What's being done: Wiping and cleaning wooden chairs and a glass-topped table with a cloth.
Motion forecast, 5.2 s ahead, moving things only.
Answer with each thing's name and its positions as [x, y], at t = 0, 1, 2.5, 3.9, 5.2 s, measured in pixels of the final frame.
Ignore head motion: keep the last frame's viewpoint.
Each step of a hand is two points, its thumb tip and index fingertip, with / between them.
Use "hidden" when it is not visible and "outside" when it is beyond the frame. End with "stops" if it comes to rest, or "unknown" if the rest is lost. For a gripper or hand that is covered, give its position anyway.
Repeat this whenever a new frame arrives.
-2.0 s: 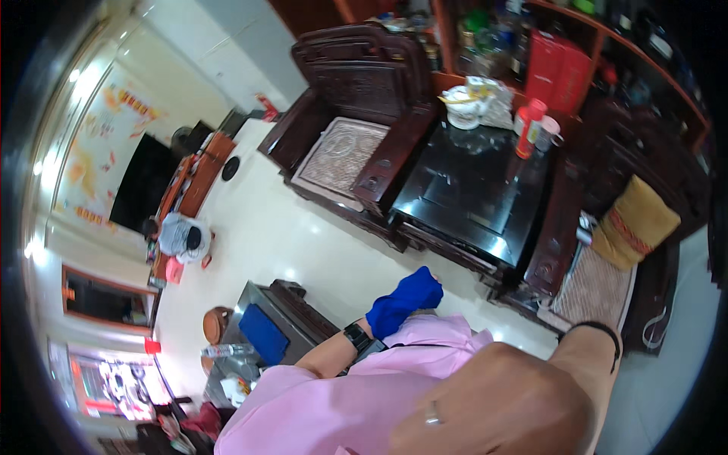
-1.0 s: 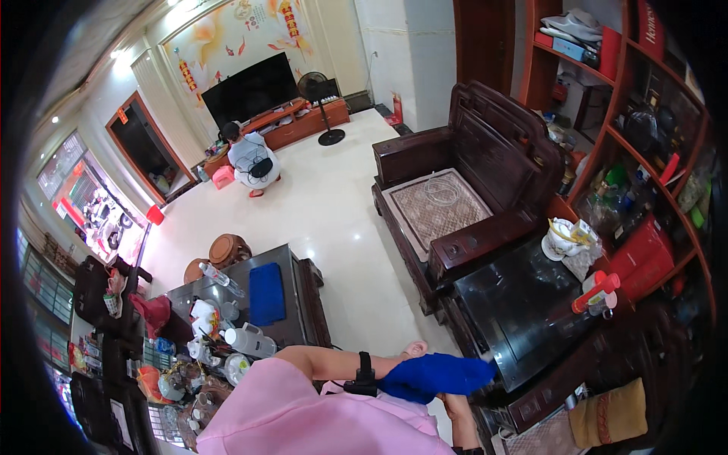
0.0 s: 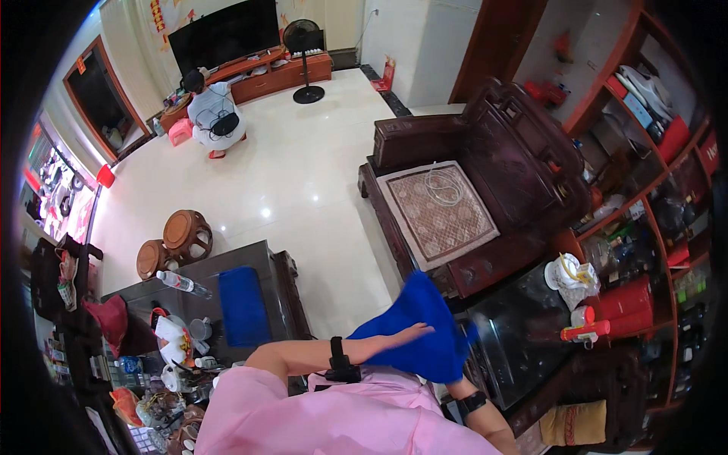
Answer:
blue cleaning cloth: [423, 330] [347, 270] [392, 141] [386, 147] [439, 142]
left hand: [427, 345]/[441, 329] [352, 272]/[355, 275] [300, 176]/[296, 182] [326, 125]/[326, 128] [364, 115]/[362, 117]
right hand: [422, 342]/[416, 334] [354, 266]/[353, 274] [396, 146]/[393, 151] [391, 144]/[393, 155] [450, 140]/[448, 149]

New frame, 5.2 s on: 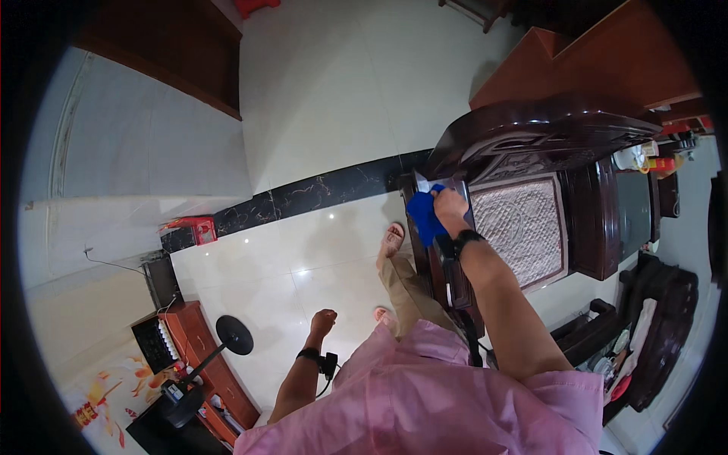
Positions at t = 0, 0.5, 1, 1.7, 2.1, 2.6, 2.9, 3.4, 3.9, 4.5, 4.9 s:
blue cleaning cloth: [427, 214] [435, 282] [417, 218] [419, 207] [428, 254] [438, 218] [431, 232] [438, 274] [448, 262] [448, 242] [436, 272]
left hand: [332, 314]/[332, 315] [334, 285]/[334, 283] [425, 125]/[422, 96] [485, 121]/[475, 97] [489, 126]/[479, 101] [498, 134]/[488, 107] [492, 130]/[481, 104] [484, 121]/[473, 98] [482, 120]/[471, 97] [487, 120]/[476, 97] [487, 117]/[476, 96]
right hand: [428, 194]/[440, 201] [437, 269]/[446, 281] [437, 209]/[440, 220] [434, 195]/[430, 208] [452, 261]/[443, 278] [448, 201]/[444, 210] [444, 228]/[443, 238] [447, 248]/[458, 247] [446, 223]/[451, 224] [441, 195]/[441, 195] [449, 251]/[449, 251]

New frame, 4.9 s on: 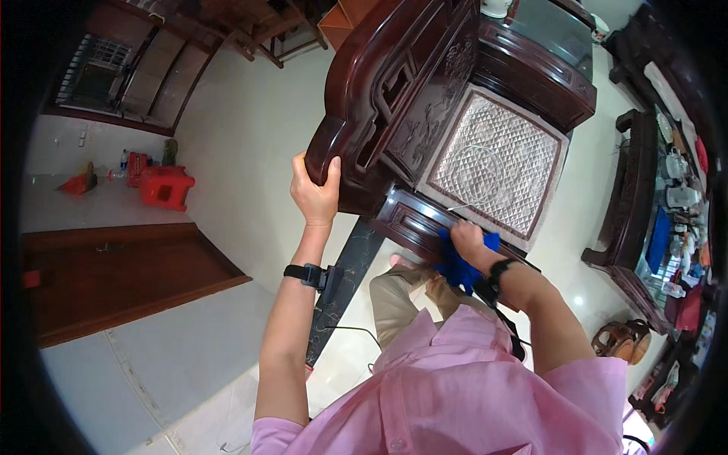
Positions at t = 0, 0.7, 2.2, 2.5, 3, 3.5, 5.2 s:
blue cleaning cloth: [462, 259] [456, 241] [410, 251] [411, 250] [390, 236] [434, 262] [457, 238]
right hand: [455, 235]/[457, 235] [421, 216]/[421, 215] [411, 235]/[414, 229] [411, 235]/[413, 231] [391, 221]/[393, 219] [446, 250]/[446, 252] [451, 258]/[444, 246]

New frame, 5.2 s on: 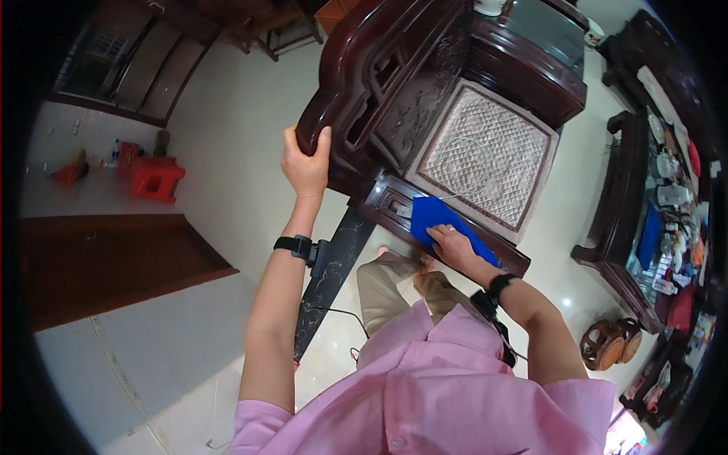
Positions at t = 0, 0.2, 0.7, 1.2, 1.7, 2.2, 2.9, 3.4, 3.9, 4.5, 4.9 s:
blue cleaning cloth: [446, 225] [442, 224] [410, 207] [416, 210] [425, 216] [463, 226] [443, 234] [421, 218] [417, 212] [408, 235] [424, 238]
right hand: [440, 245]/[433, 232] [428, 240]/[420, 229] [393, 219]/[388, 211] [395, 222]/[395, 214] [406, 220]/[407, 216] [442, 222]/[443, 217] [430, 217]/[431, 211] [397, 223]/[402, 218] [391, 216]/[392, 211] [403, 218]/[404, 219] [410, 226]/[410, 225]

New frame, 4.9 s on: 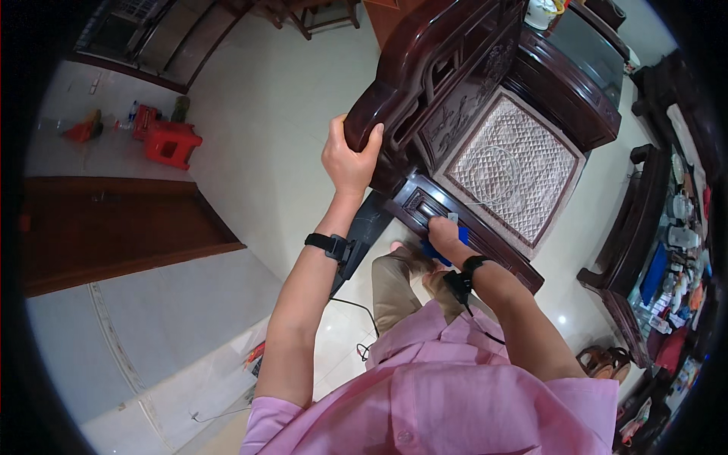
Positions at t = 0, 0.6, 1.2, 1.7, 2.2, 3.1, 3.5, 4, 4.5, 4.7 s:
blue cleaning cloth: [444, 242] [420, 222] [474, 275] [505, 263] [493, 209] [494, 255] stops
left hand: [381, 125]/[354, 117] [383, 127]/[354, 117] [378, 122]/[352, 115] [371, 118]/[346, 113] [370, 117]/[345, 113] [367, 119]/[342, 115] [381, 174]/[353, 139] [362, 390]/[370, 377] [343, 401]/[354, 389] [348, 390]/[356, 377]
right hand: [432, 228]/[432, 228] [407, 207]/[407, 206] [489, 259]/[493, 263] [529, 220]/[529, 229] [526, 276]/[527, 280] [494, 273]/[489, 256] [499, 280]/[499, 261] [496, 272]/[499, 255] stops

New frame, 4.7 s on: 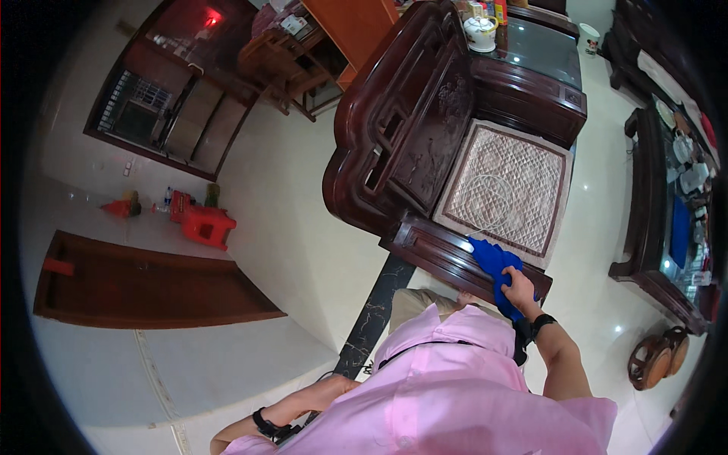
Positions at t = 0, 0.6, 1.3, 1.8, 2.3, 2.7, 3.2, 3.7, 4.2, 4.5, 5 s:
blue cleaning cloth: [499, 271] [497, 270] [498, 270] [437, 242] [420, 231] [419, 230] [418, 235] [415, 234] [372, 124] [405, 93] [402, 88]
left hand: [360, 404]/[370, 394] [345, 412]/[352, 404] [340, 353]/[343, 349] [348, 168]/[340, 132] [362, 179]/[360, 161] [360, 175]/[359, 164] [363, 177]/[362, 168] [363, 174]/[363, 166] [367, 183]/[353, 152] [371, 182]/[366, 159] [368, 176]/[352, 147]
right hand: [504, 287]/[506, 273] [502, 285]/[505, 272] [501, 286]/[508, 274] [443, 233]/[448, 228] [405, 233]/[415, 218] [411, 225]/[417, 219] [409, 228]/[415, 220] [405, 227]/[407, 226] [364, 149]/[370, 138] [402, 68]/[421, 75] [402, 72]/[418, 78]

